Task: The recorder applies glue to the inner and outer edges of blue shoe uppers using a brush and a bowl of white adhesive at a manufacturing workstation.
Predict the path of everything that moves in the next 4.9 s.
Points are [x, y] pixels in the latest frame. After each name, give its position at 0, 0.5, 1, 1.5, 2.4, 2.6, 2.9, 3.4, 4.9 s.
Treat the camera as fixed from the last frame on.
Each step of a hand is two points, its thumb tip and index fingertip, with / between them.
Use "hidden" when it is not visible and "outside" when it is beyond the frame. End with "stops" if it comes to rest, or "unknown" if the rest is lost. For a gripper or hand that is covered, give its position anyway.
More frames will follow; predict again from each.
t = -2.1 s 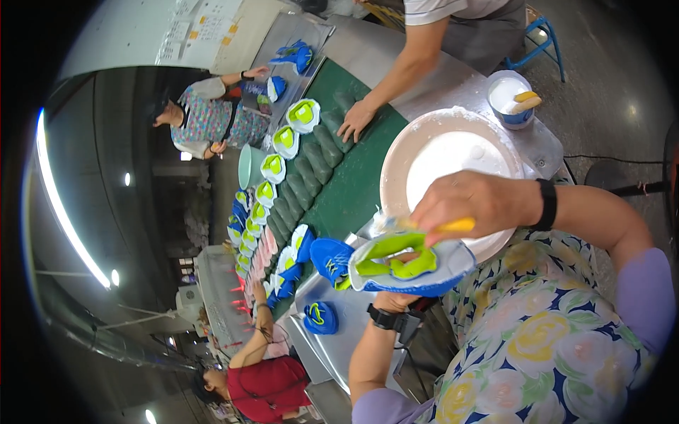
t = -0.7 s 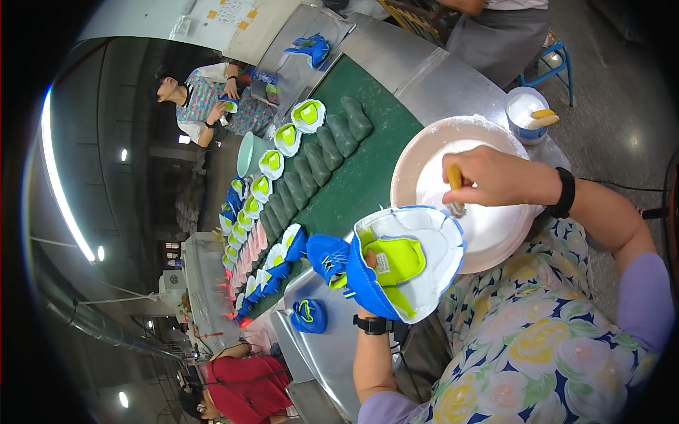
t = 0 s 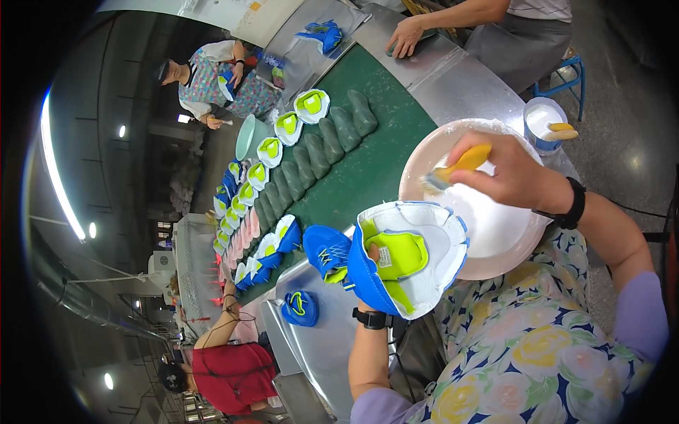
yellow-handled glue brush: [456, 167] [429, 176] [492, 171] [470, 175] [466, 137] [473, 157] [466, 183] [467, 185] [459, 198]
blue shoe upper with green lining: [406, 259] [421, 252] [303, 209] [302, 222] stops
blue shoe upper with green lining: [326, 252] [326, 252] [326, 252] [325, 240] [394, 215] [391, 212] [380, 210] [400, 235] [417, 257]
left hand: [377, 243]/[374, 227] [382, 240]/[376, 225] [298, 218]/[290, 213] [333, 268]/[339, 249] [379, 225]/[377, 206] [383, 222]/[376, 203] [368, 218]/[347, 204] [356, 224]/[366, 207] [365, 248]/[385, 218]
right hand: [456, 186]/[457, 172] [434, 181]/[440, 166] [494, 161]/[497, 154] [467, 181]/[472, 174] [457, 149]/[470, 136] [462, 150]/[479, 151] [459, 170]/[468, 180] [462, 198]/[473, 181] [460, 220]/[467, 204]

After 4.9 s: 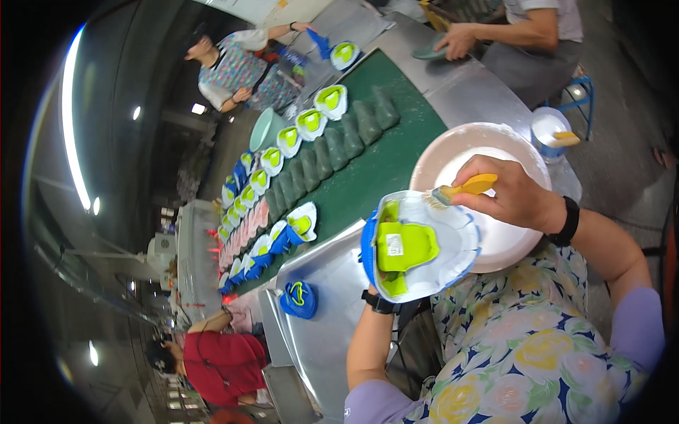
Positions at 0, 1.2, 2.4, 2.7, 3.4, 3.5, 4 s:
yellow-handled glue brush: [462, 190] [512, 169] [444, 218] [482, 166] [482, 149] [480, 158] [469, 194]
blue shoe upper with green lining: [301, 224] [287, 225] hidden hidden [284, 235] stops
blue shoe upper with green lining: [420, 246] [315, 212] stops
blue shoe upper with green lining: [298, 299] [298, 299] [331, 250] [347, 228] [412, 202] [410, 201] [395, 206]
left hand: [373, 236]/[392, 211] [307, 215]/[299, 217] [333, 269]/[320, 261] [357, 231]/[351, 216] [384, 208]/[374, 191] [383, 209]/[373, 193] [377, 218]/[353, 201]
right hand: [462, 209]/[468, 196] [511, 154]/[515, 153] [448, 239]/[451, 221] [480, 191]/[486, 177] [473, 144]/[486, 148] [472, 150]/[483, 158] [461, 190]/[471, 192]

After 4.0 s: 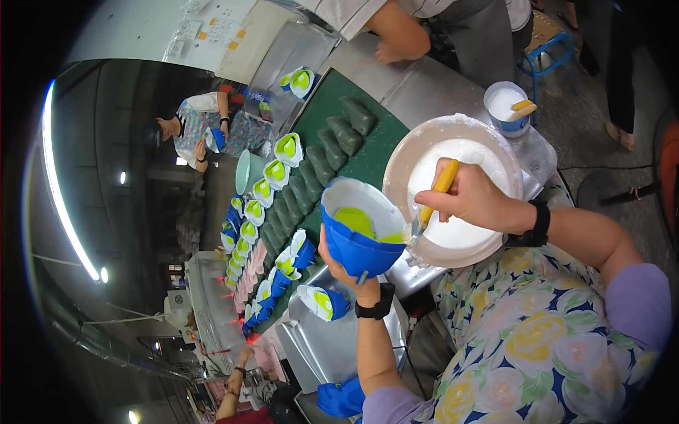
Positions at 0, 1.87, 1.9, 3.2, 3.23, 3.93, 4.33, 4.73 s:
yellow-handled glue brush: [433, 198] [452, 165] [458, 167] [429, 223] [428, 227] [468, 182] [394, 184] [433, 171]
blue shoe upper with green lining: [363, 228] [325, 235] [324, 235] [303, 243] stops
blue shoe upper with green lining: [324, 302] [324, 302] [324, 302] [338, 261] [352, 261] [356, 277] [379, 253] [371, 229]
left hand: [352, 241]/[326, 230] [324, 247]/[322, 242] [322, 246]/[319, 241] [325, 310]/[328, 297] [326, 312]/[331, 297] [349, 278]/[335, 264] [354, 243]/[350, 220] [350, 238]/[332, 221]
right hand: [423, 197]/[436, 195] [448, 153]/[456, 148] [454, 157]/[461, 152] [432, 244]/[433, 227] [430, 250]/[430, 234] [468, 188]/[468, 175] [403, 197]/[402, 179] [425, 171]/[439, 162]

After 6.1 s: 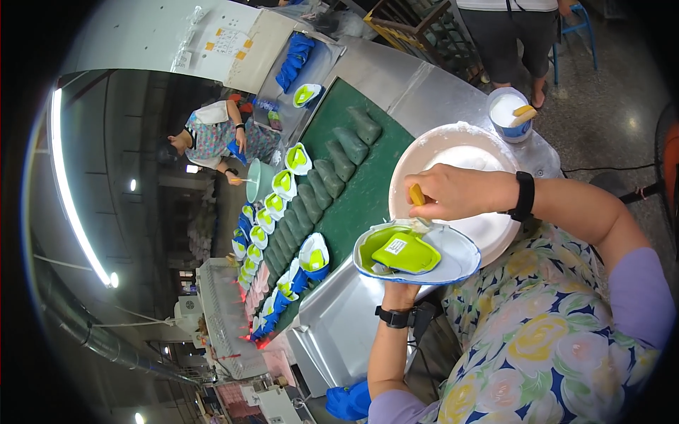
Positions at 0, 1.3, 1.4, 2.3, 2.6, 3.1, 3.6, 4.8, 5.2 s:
yellow-handled glue brush: [418, 204] [462, 188] [474, 191] [506, 203] [516, 212] [520, 216] [513, 214] stops
blue shoe upper with green lining: [416, 252] [335, 248] [324, 245] [303, 252] stops
left hand: [387, 248]/[405, 237] [351, 253]/[347, 248] [339, 248]/[336, 243] [371, 311]/[372, 313] [413, 308]/[409, 309] [390, 272]/[388, 277] [401, 271]/[401, 276] [365, 329]/[363, 332] [369, 324]/[365, 326]
right hand: [414, 214]/[419, 201] [460, 181]/[465, 174] [472, 182]/[476, 175] [507, 188]/[509, 185] [517, 198]/[520, 194] [523, 204]/[524, 200] [515, 203]/[516, 198] stops

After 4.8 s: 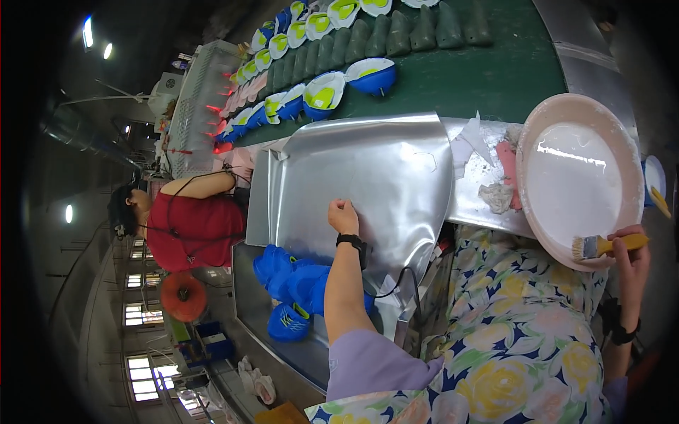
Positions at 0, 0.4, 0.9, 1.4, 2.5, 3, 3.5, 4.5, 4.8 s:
yellow-handled glue brush: [607, 246] [607, 246] [611, 249] [613, 239] [614, 242] [610, 243] [606, 231] [610, 245] [614, 231]
blue shoe upper with green lining: hidden hidden hidden hidden hidden hidden hidden [377, 140] [361, 158]
thin thread scrap: hidden [362, 203] [432, 101] [408, 67] hidden hidden hidden hidden hidden
left hand: [346, 200]/[342, 202] [357, 199]/[352, 198] [422, 78]/[416, 75] [416, 165]/[409, 159] [488, 127]/[488, 122] [472, 155]/[467, 148] [302, 242]/[277, 227] [381, 145]/[365, 119] [387, 187]/[398, 167]
right hand: [619, 239]/[618, 236] [616, 243]/[617, 238] [617, 248]/[619, 244] [619, 236]/[622, 233] [621, 240]/[624, 234] [618, 242]/[620, 237] [618, 225]/[616, 221] [615, 242]/[619, 238] [616, 229]/[621, 223]

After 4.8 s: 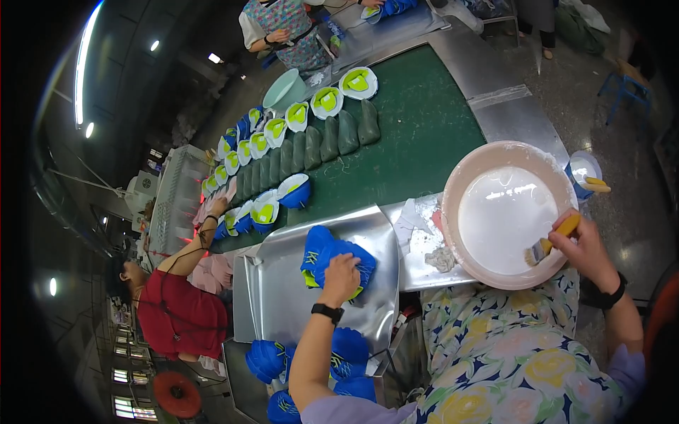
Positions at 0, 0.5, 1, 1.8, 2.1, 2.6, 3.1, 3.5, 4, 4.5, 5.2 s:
yellow-handled glue brush: [552, 240] [494, 237] [513, 222] [532, 175] [515, 195] [517, 205] [519, 221] [511, 193] [513, 197] [521, 180] [545, 214]
blue shoe upper with green lining: [350, 265] [329, 252] [380, 223] [442, 196] [441, 192] [453, 226] [456, 257] [452, 241] [462, 245] [445, 227] [373, 177]
left hand: [348, 277]/[354, 258] [320, 268]/[319, 249] [348, 230]/[350, 219] [428, 199]/[421, 179] [420, 203]/[405, 182] [431, 211]/[430, 195] [447, 228]/[470, 229] [432, 215]/[459, 212] [432, 206]/[449, 193] [413, 202]/[425, 187] [327, 202]/[319, 183]
right hand: [552, 237]/[557, 228] [488, 246]/[495, 236] [511, 234]/[515, 222] [530, 168]/[533, 171] [514, 183]/[513, 192] [503, 234]/[489, 227] [513, 237]/[518, 216] [503, 203]/[508, 190] [512, 216]/[513, 202] [517, 182]/[527, 175] [549, 202]/[553, 199]

